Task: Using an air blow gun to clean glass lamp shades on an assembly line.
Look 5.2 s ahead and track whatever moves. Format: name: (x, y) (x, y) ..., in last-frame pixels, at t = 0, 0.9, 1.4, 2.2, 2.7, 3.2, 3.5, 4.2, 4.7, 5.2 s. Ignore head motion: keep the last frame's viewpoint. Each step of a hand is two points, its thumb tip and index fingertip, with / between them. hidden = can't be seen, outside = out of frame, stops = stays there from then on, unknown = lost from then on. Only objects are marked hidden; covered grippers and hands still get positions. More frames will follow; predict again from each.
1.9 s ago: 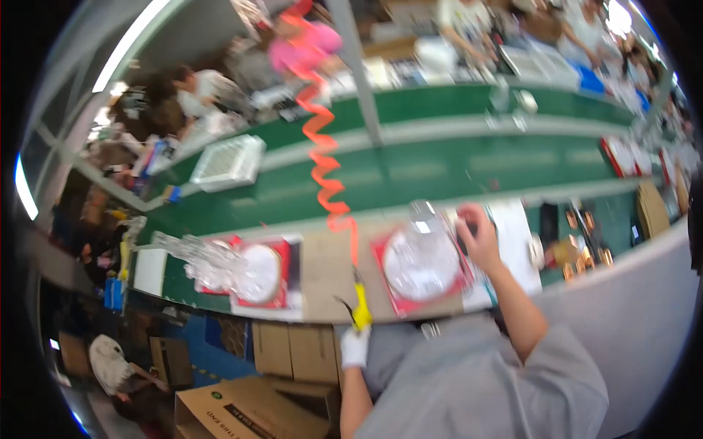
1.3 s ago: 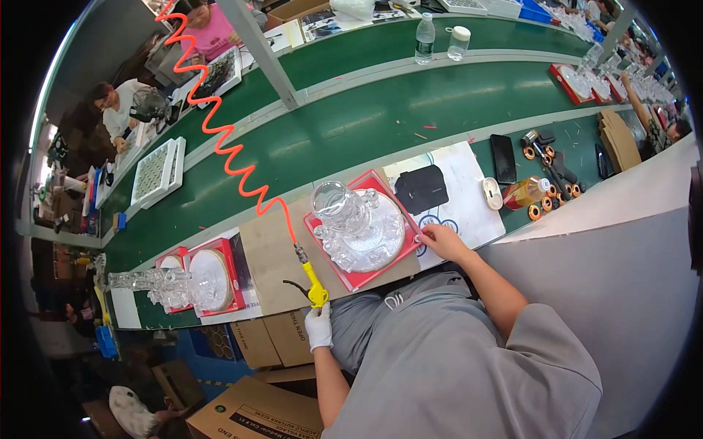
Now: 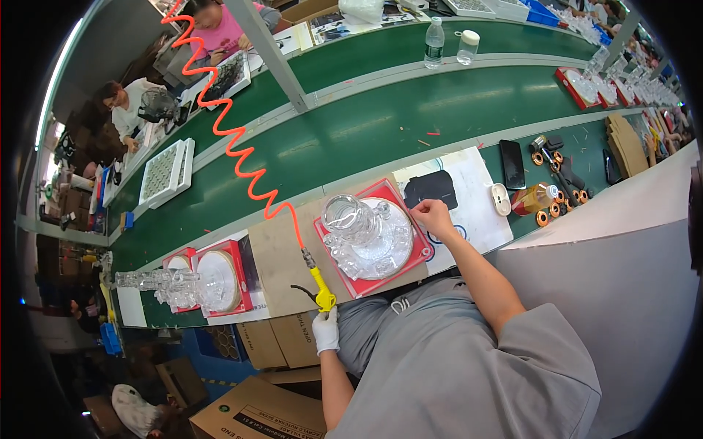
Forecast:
right hand: (413, 211)/(416, 212) (420, 162)/(424, 163) (405, 203)/(410, 205) (403, 204)/(406, 203) (418, 212)/(419, 218) (432, 219)/(428, 228) (442, 217)/(435, 225) (424, 161)/(426, 157) (447, 225)/(448, 220) (424, 246)/(427, 240)

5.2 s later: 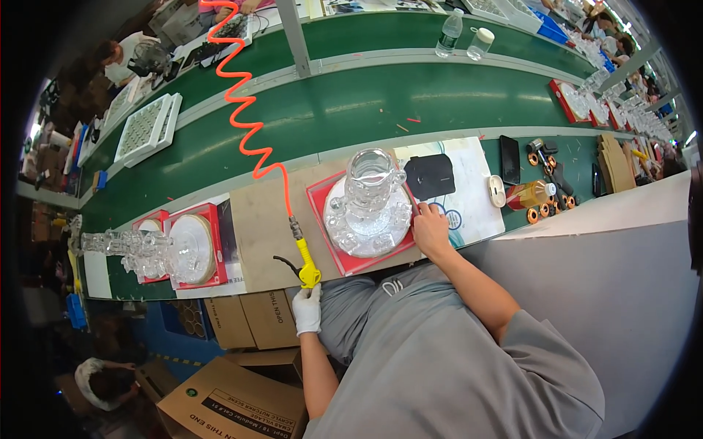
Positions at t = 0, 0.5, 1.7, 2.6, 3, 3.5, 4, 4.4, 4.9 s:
yellow air blow gun: (308, 268) (311, 265) (306, 271) (304, 269) (305, 270) (307, 268) (308, 271) (317, 267) (433, 277)
glass lamp on red square base: (367, 216) (367, 216) (367, 216) (367, 216) (367, 216) (367, 216) (367, 216) (364, 212) (393, 204)
left hand: (318, 285)/(320, 290) (319, 283)/(320, 287) (316, 287)/(317, 288) (315, 286)/(315, 289) (315, 285)/(316, 287) (317, 285)/(318, 290) (317, 288)/(318, 293) (328, 287)/(329, 286) (414, 302)/(413, 292)
right hand: (417, 228)/(421, 223) (418, 225)/(421, 222) (447, 232)/(447, 231) (428, 228)/(431, 232) (426, 224)/(434, 225) (436, 111)/(436, 117) (433, 182)/(440, 161) (426, 227)/(430, 223) (486, 262)/(432, 175)

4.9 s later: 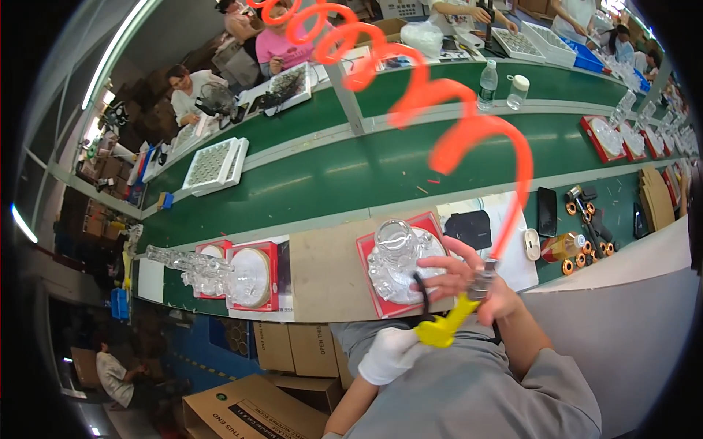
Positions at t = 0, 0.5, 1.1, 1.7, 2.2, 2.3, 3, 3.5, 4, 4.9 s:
yellow air blow gun: (448, 324) (491, 274) (471, 256) (459, 257) (459, 255) (459, 256) (453, 232) (463, 284) (435, 301) (412, 221)
glass lamp on red square base: (404, 263) (412, 280) (404, 281) (403, 277) (402, 277) (401, 276) (402, 274) (403, 258) (404, 264) (402, 276)
left hand: (429, 344)/(429, 335) (428, 235)/(426, 219) (426, 219)/(417, 217) (420, 223)/(386, 205) (418, 222)/(389, 208) (417, 221)/(391, 206) (427, 293)/(427, 286) (379, 298)/(365, 295) (381, 302)/(370, 299) (400, 321)/(395, 314)
right hand: (478, 314)/(441, 239) (481, 235)/(475, 227) (435, 241)/(446, 222) (424, 244)/(434, 219) (426, 242)/(433, 218) (426, 242)/(433, 218) (446, 224)/(457, 210) (466, 248)/(467, 233) (441, 270)/(438, 260) (420, 182)/(414, 182)

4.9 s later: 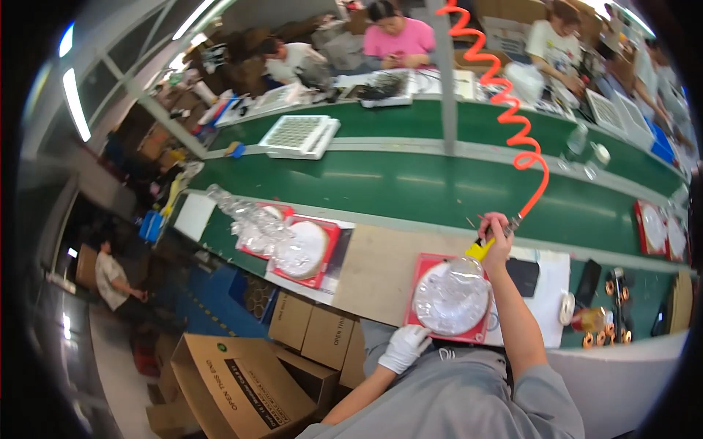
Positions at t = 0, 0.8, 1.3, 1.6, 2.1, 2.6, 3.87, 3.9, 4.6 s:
yellow air blow gun: (478, 251) (516, 309) (452, 334) (456, 337) (434, 330) (423, 327) (434, 324) (434, 324) (442, 323)
glass lamp on red square base: (451, 297) (352, 263) stops
left hand: (429, 338)/(427, 330) (335, 306)/(333, 304) (432, 341)/(434, 339) (446, 342)/(443, 338) (447, 341)/(447, 334) (436, 342)/(438, 340) (445, 340)/(444, 331) (446, 340)/(444, 331) (456, 338)/(451, 336)
right hand: (497, 218)/(492, 217) (529, 281)/(528, 278) (436, 319)/(435, 317) (445, 318)/(451, 298) (433, 316)/(441, 296) (441, 315)/(441, 309) (444, 313)/(440, 313) (444, 314)/(440, 313) (458, 305)/(454, 313)

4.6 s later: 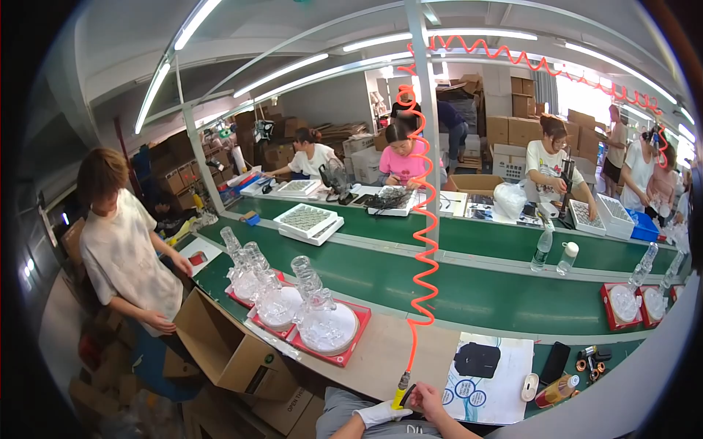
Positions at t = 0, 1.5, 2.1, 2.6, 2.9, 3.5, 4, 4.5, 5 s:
right hand: (418, 384)/(413, 390) (423, 384)/(421, 386) (420, 382)/(416, 382) (423, 383)/(419, 387) (419, 384)/(415, 383) (422, 383)/(416, 383) (418, 386)/(411, 386) (429, 382)/(420, 386) (421, 388)/(430, 391)

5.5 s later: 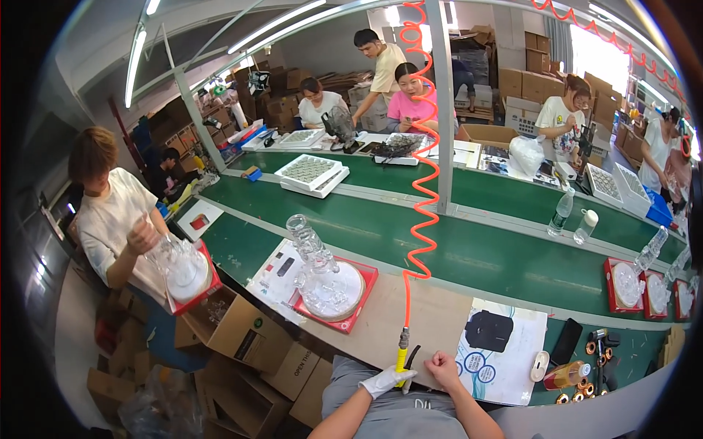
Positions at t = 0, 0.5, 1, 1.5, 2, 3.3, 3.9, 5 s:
right hand: (426, 362)/(438, 366) (428, 360)/(438, 362) (427, 356)/(424, 353) (434, 356)/(429, 359) (432, 358)/(429, 357) (431, 358)/(427, 357) (430, 357)/(431, 356) (428, 357)/(424, 357)

